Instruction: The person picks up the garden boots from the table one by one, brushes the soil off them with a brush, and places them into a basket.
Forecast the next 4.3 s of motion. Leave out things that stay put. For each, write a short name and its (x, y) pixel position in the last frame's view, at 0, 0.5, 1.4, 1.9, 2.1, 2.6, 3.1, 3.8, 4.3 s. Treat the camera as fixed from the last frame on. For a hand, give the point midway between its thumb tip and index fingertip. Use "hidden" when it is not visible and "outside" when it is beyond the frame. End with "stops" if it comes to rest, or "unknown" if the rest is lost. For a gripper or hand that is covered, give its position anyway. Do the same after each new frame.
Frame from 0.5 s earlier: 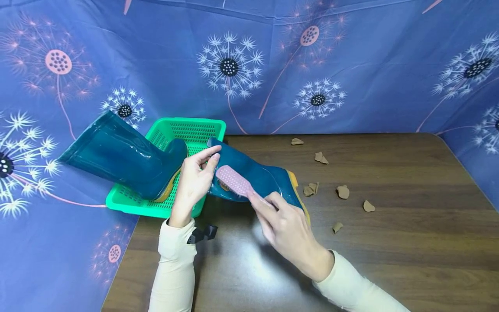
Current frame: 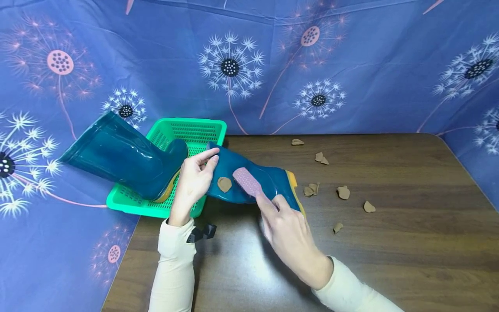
pink cleaning brush: (253, 188) (240, 197) (235, 199) (252, 188) (242, 196) (248, 191) (244, 196) (247, 197) (289, 190)
brown soil clump: (225, 184) (226, 183) (228, 182) (227, 184) (225, 189) (228, 184) (226, 188) (252, 187) (279, 189)
right hand: (257, 207) (257, 207) (251, 210) (256, 206) (254, 210) (259, 208) (257, 210) (261, 211) (292, 203)

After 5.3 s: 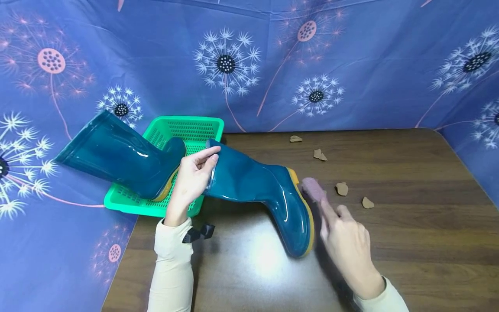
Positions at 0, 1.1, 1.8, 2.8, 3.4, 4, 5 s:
teal rubber boot with yellow sole: (261, 184) (264, 183) (273, 186) (273, 183) (266, 178) (262, 176) (283, 185)
pink cleaning brush: (319, 196) (409, 191) (412, 185) (400, 188) (396, 188) (391, 190) (386, 192)
left hand: (220, 151) (254, 127) (275, 135) (281, 138) (281, 128) (272, 124) (286, 149)
right hand: (326, 208) (428, 206) (433, 201) (420, 204) (415, 203) (410, 206) (404, 207)

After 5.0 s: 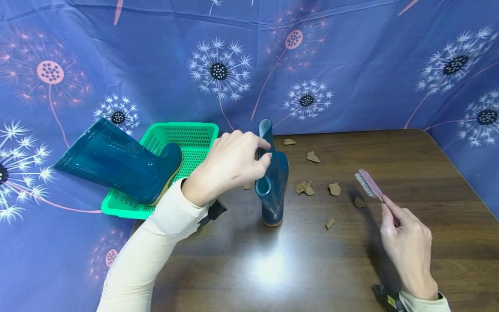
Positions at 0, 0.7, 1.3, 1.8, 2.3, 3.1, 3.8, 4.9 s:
teal rubber boot with yellow sole: (274, 185) (267, 179) (254, 169) (235, 155) (209, 142) (161, 138) (154, 160) (156, 170)
left hand: (276, 150) (268, 144) (250, 126) (225, 105) (197, 86) (137, 82) (131, 121) (113, 140)

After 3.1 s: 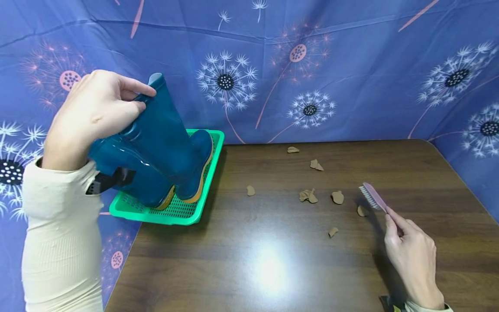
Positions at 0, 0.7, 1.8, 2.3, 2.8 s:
teal rubber boot with yellow sole: (172, 146) (163, 166) (164, 175) (160, 167) (160, 167)
pink cleaning brush: (378, 201) (376, 202) (374, 203) (350, 207) (336, 217)
left hand: (150, 93) (142, 128) (125, 146) (176, 169) (232, 203)
right hand: (397, 214) (394, 215) (392, 217) (366, 219) (346, 229)

